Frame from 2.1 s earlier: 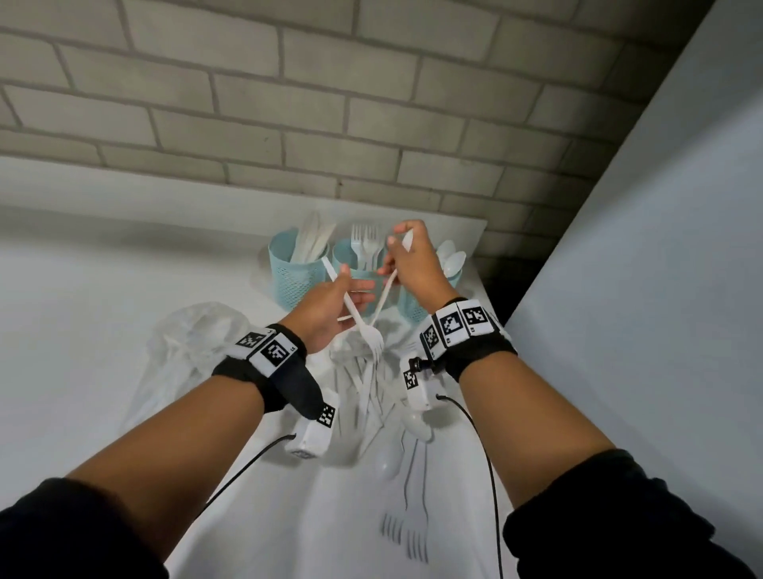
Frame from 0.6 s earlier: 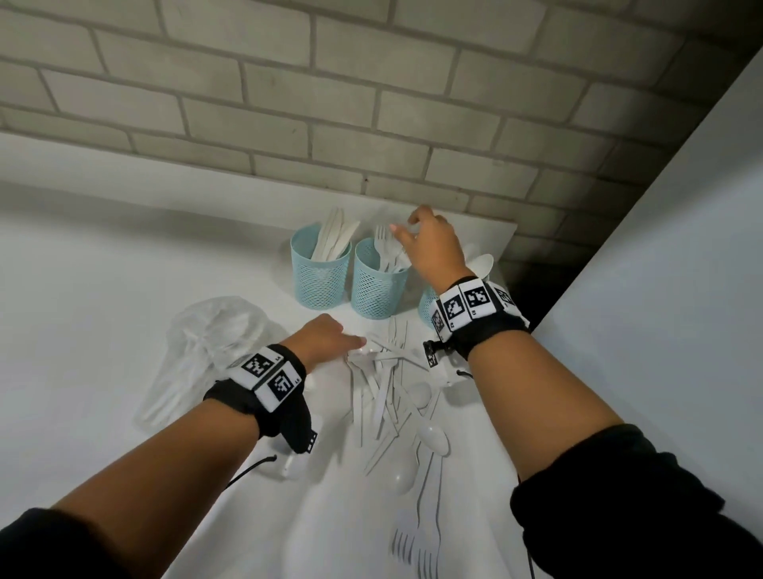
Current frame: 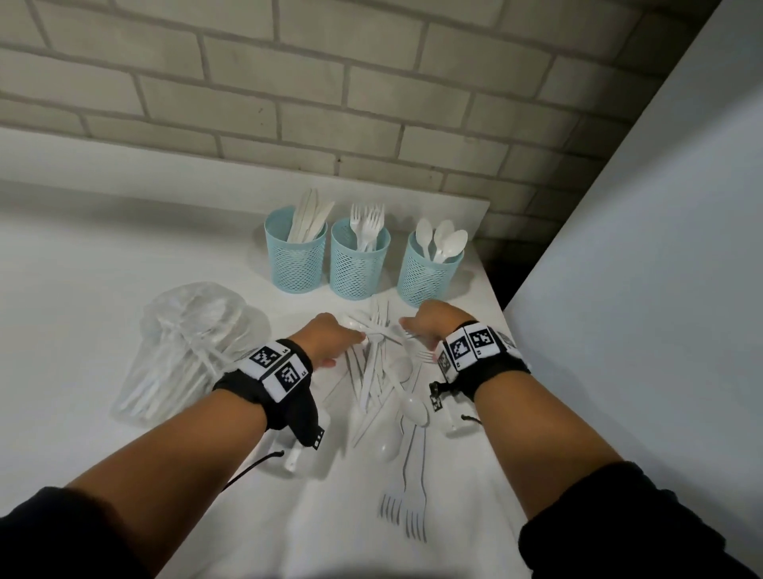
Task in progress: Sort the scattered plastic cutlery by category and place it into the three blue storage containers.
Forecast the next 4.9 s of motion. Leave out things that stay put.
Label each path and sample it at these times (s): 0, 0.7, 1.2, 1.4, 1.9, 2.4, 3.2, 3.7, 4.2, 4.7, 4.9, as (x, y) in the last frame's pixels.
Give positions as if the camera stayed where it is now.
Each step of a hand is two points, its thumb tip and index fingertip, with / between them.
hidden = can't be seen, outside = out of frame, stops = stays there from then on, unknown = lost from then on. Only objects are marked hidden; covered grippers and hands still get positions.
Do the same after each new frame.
white plastic spoon: hidden hidden (371, 292) (378, 272) (382, 254) (369, 252) (412, 260) (411, 256) (396, 260) (426, 247) (454, 235)
white plastic spoon: hidden (354, 327) (335, 303) (334, 293) (321, 266) (335, 264) (348, 284) (354, 280) (354, 293) (391, 253) (437, 223)
white plastic knife: hidden hidden (373, 295) (373, 282) (369, 256) (356, 249) (372, 272) (372, 276) hidden hidden hidden
white plastic fork: hidden hidden hidden hidden hidden hidden (363, 292) (365, 288) (374, 302) stops
left hand: (361, 334)/(346, 334) (363, 333)/(326, 311) (363, 318)/(289, 282) (360, 310)/(332, 272) (336, 251)/(348, 254) (343, 253)/(360, 258) (368, 265)/(380, 281) (374, 276)/(376, 285) (385, 292)/(384, 300) (390, 281)/(390, 291) (385, 279)/(385, 293)
right hand: (401, 320)/(419, 335) (356, 329)/(379, 338) (368, 303)/(367, 301) (370, 287)/(370, 278) (364, 267)/(360, 254) (355, 254)/(355, 262) (432, 222)/(427, 222) (403, 224)/(399, 230) (362, 270)/(370, 259) (412, 221)/(406, 223) (460, 201)/(454, 196)

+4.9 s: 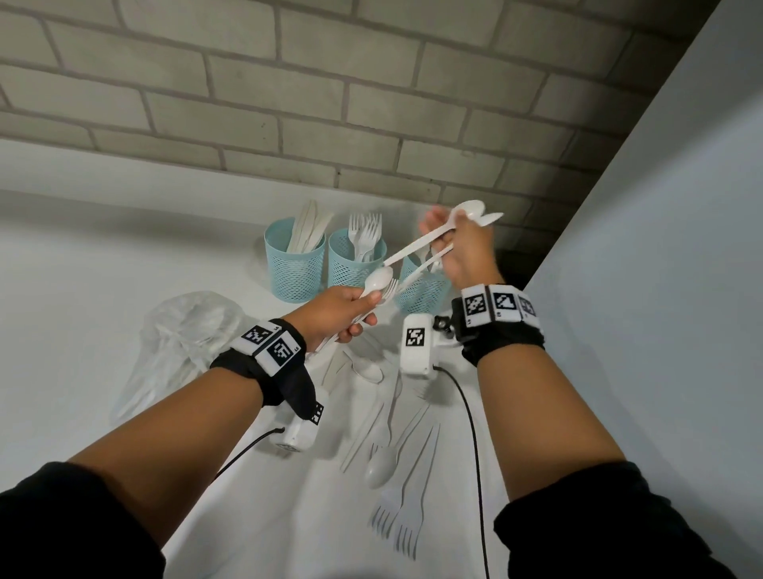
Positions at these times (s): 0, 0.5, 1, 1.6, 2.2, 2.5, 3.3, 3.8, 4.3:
small white plastic spoon: (361, 298) (352, 291) (347, 290) (364, 273) (471, 219) (443, 257) hidden hidden hidden
white plastic knife: hidden (367, 280) (365, 285) (363, 285) (361, 285) (362, 292) (363, 279) (330, 253) (319, 199)
white plastic fork: (370, 308) (359, 304) (358, 293) (366, 297) (349, 307) (351, 296) (313, 282) (281, 263) (266, 270)
left hand: (381, 289)/(382, 303) (369, 296)/(376, 293) (363, 285)/(370, 287) (376, 289)/(382, 296) (360, 295)/(372, 291) (358, 281)/(371, 296) (319, 271)/(334, 279) (277, 249)/(294, 249) (263, 266)/(283, 259)
right hand: (457, 213)/(450, 209) (445, 222)/(458, 215) (365, 232)/(363, 229) (361, 259)/(367, 257) (490, 187)/(504, 201) (452, 233)/(460, 246) (386, 265)/(382, 263) (352, 261)/(343, 263) (307, 206)/(312, 193)

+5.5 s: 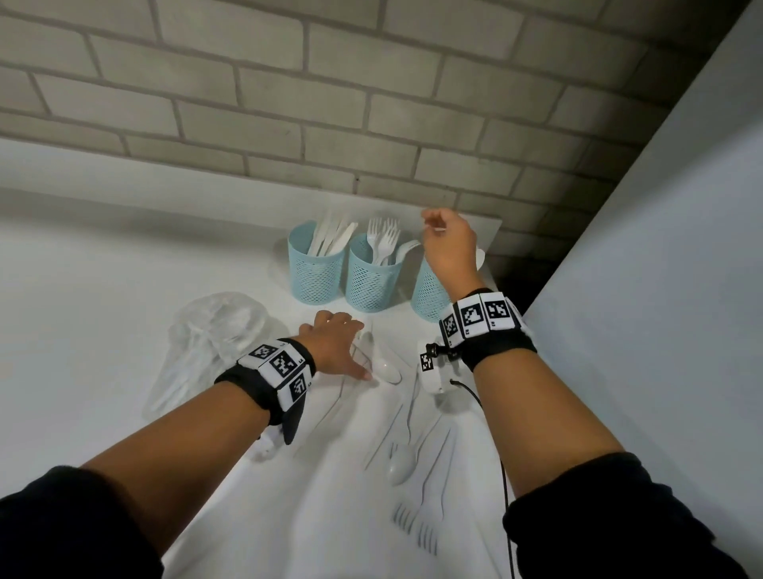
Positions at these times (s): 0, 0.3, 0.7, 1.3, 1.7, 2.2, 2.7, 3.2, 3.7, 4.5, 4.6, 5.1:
white plastic fork: hidden hidden hidden (379, 348) (385, 340) (408, 318) (426, 282) (419, 246) (387, 242) hidden hidden hidden
white plastic spoon: (376, 363) (376, 363) (372, 363) (367, 362) (364, 362) (371, 346) (374, 290) (357, 279) (334, 268) (355, 284) (362, 279) (425, 254)
white plastic knife: hidden hidden hidden (357, 339) (366, 333) (375, 335) (377, 272) (360, 258) (355, 250) (359, 268) (362, 261) (385, 257)
white plastic knife: hidden hidden hidden hidden (374, 338) (381, 340) (379, 303) (368, 291) (352, 282) (348, 311) (354, 311) (376, 304)
left hand: (374, 374)/(362, 320) (368, 400)/(361, 331) (356, 384)/(346, 348) (349, 364)/(340, 358) (354, 371)/(345, 349) (354, 356)/(344, 353) (383, 296)/(391, 293) (369, 278)/(381, 276) (349, 270)/(368, 275) (365, 284)/(371, 284) (368, 272)/(376, 279) (380, 268)/(397, 277)
right hand: (431, 228)/(422, 216) (418, 323)/(431, 326) (388, 385)/(415, 345) (391, 364)/(402, 363) (383, 358)/(388, 361) (399, 321)/(400, 326) (418, 282)/(406, 278) (414, 253)/(418, 237) (393, 229)/(399, 218) (355, 245)/(362, 246) (374, 251)/(376, 253) (451, 215)/(456, 218)

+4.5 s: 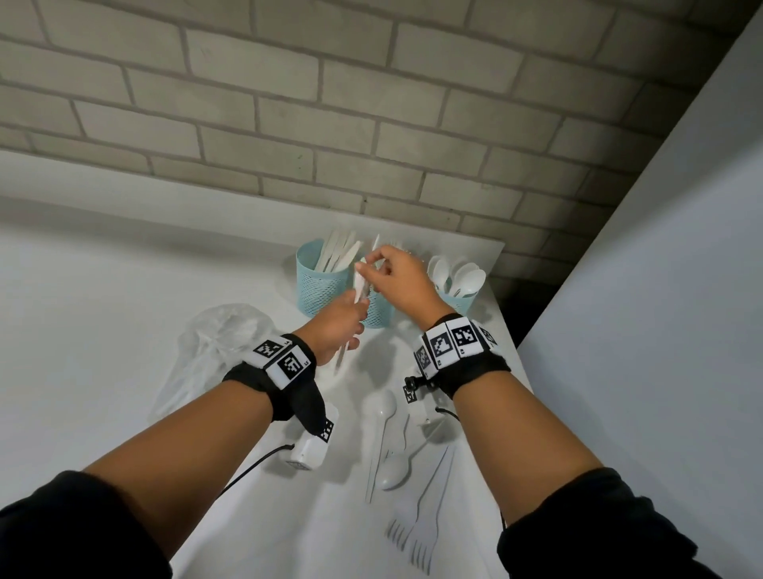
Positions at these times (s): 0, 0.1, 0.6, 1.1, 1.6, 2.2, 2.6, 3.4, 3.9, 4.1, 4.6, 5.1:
white plastic spoon: (358, 298) (364, 294) (426, 273) (462, 276) hidden hidden hidden hidden hidden hidden hidden hidden
white plastic knife: (362, 284) (366, 278) (388, 274) (385, 276) (376, 314) (409, 276) (402, 288) (401, 258) (381, 318) (379, 298) (376, 220) (343, 258)
white plastic knife: (351, 325) (357, 325) (377, 319) (382, 312) (369, 332) (357, 306) (345, 288) (357, 280) (374, 297) (377, 296) (376, 217) (340, 256)
left hand: (368, 300)/(374, 300) (371, 288)/(379, 295) (383, 285)/(399, 294) (389, 299)/(401, 295) (389, 304)/(395, 305) (355, 292)/(350, 270) (339, 282)/(337, 271) (347, 301)/(354, 293) (357, 306)/(368, 312) (358, 306)/(368, 313) (333, 315)/(337, 318) (348, 360)/(353, 360)
right hand: (360, 262)/(367, 263) (378, 269)/(380, 271) (453, 237)/(458, 239) (476, 258)/(478, 267) (385, 266)/(388, 271) (417, 271)/(409, 293) (391, 287)/(384, 290) (409, 259)/(391, 267) (395, 303)/(393, 285) (396, 266)/(400, 264) (388, 202)/(400, 198) (379, 254)/(384, 250)

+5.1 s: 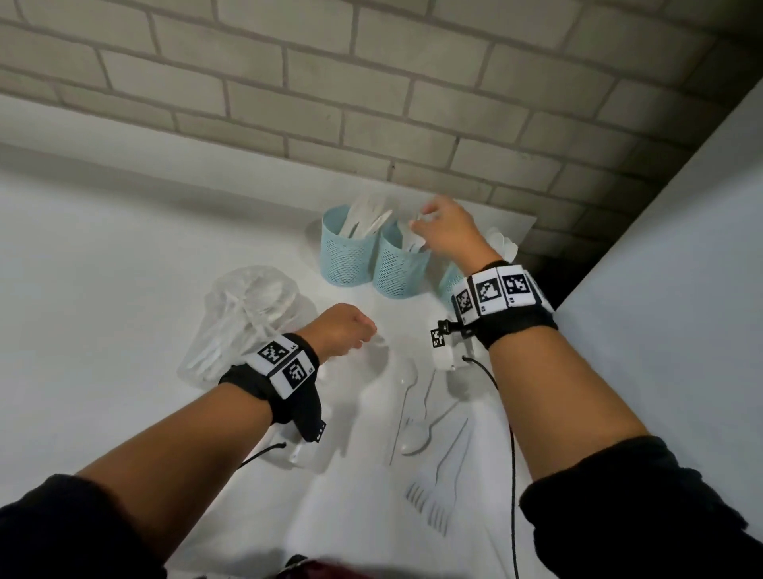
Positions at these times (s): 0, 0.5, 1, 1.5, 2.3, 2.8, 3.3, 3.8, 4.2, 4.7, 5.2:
large white plastic spoon: (426, 427) (426, 427) (416, 406) (404, 374) (419, 312) (442, 277) (446, 279) (439, 281) (447, 276) (454, 276) (549, 205)
small white plastic spoon: (403, 401) hidden hidden hidden (386, 304) (378, 286) (382, 283) (408, 293) (418, 294) (442, 279) (522, 219)
large white plastic fork: (433, 469) (433, 469) (413, 444) (398, 393) (382, 353) (383, 341) (374, 338) (383, 343) (390, 346) (387, 340) (385, 316)
large white plastic fork: (449, 484) (449, 484) (422, 446) (404, 398) (388, 355) (388, 344) (380, 337) (389, 341) (394, 347) (391, 343) (390, 319)
small white plastic fork: (421, 404) (410, 391) (399, 380) (389, 369) (378, 326) (376, 312) (372, 307) (392, 300) (402, 292) (394, 286) (379, 267)
left hand: (373, 329)/(377, 328) (435, 384)/(412, 370) (420, 386)/(420, 390) (407, 364)/(400, 360) (393, 329)/(404, 318) (393, 298)/(396, 296) (394, 298)/(398, 292) (410, 302)/(432, 310) (419, 275)/(442, 307) (414, 293)/(426, 298) (399, 269)/(409, 269)
right hand: (410, 221)/(415, 218) (469, 411)/(495, 420) (431, 378)/(444, 394) (405, 358)/(406, 358) (420, 289)/(414, 297) (487, 243)/(432, 270) (434, 291)/(451, 253) (426, 277)/(413, 284) (427, 269)/(419, 275) (459, 247)/(449, 250) (535, 202)/(531, 197)

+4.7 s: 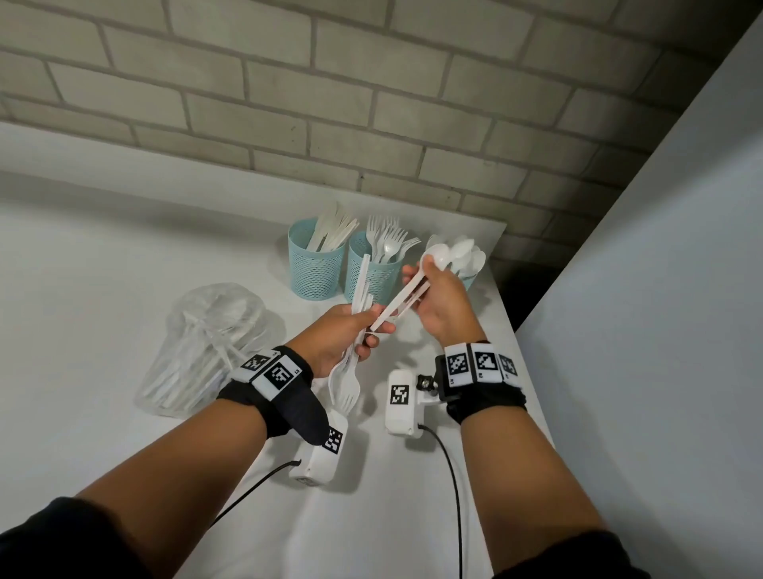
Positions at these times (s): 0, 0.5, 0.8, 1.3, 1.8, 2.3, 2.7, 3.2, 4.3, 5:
large white plastic spoon: (420, 286) (510, 214) (477, 239) (471, 252) (464, 267) stops
small white plastic spoon: (408, 290) (485, 229) (458, 249) hidden hidden hidden hidden hidden hidden hidden
large white plastic fork: (351, 356) (348, 335) (351, 326) (364, 330) (361, 318) (367, 297) (384, 308) (415, 274) (398, 301) (378, 294)
large white plastic fork: (355, 358) (352, 337) (355, 329) (371, 332) (367, 319) (370, 301) (393, 309) (424, 273) (404, 302) (384, 295)
small white plastic fork: (359, 298) (342, 280) (340, 281) (342, 287) (320, 287) (316, 296) (334, 308) (344, 321) (387, 289) (371, 282)
left hand: (380, 305)/(394, 310) (364, 281)/(374, 281) (354, 285)/(369, 281) (358, 284)/(373, 270) (344, 278)/(349, 259) (331, 279)/(334, 269) (357, 289)/(366, 283) (365, 303)/(378, 317) (343, 277)/(364, 299) (352, 308)/(365, 322)
right hand: (425, 257)/(415, 260) (498, 210)/(493, 205) (458, 228)/(464, 218) (459, 240)/(451, 230) (362, 308)/(367, 315) (382, 294)/(365, 283) (359, 324)/(349, 269) (391, 251)/(397, 276) (375, 292)/(369, 290) (363, 270)/(362, 259)

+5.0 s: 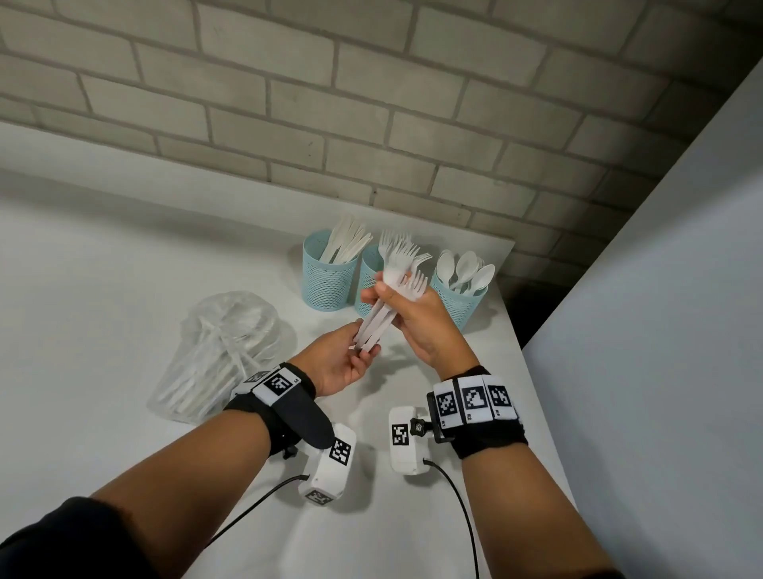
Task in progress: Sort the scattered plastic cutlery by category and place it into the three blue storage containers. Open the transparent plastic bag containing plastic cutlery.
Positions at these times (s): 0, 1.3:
large white plastic fork: (391, 308) (388, 252)
large white plastic fork: (397, 309) (392, 254)
small white plastic fork: (384, 296) (385, 248)
left hand: (364, 320)/(376, 334) (261, 348)/(204, 316)
right hand: (377, 284)/(377, 274) (399, 246)/(397, 232)

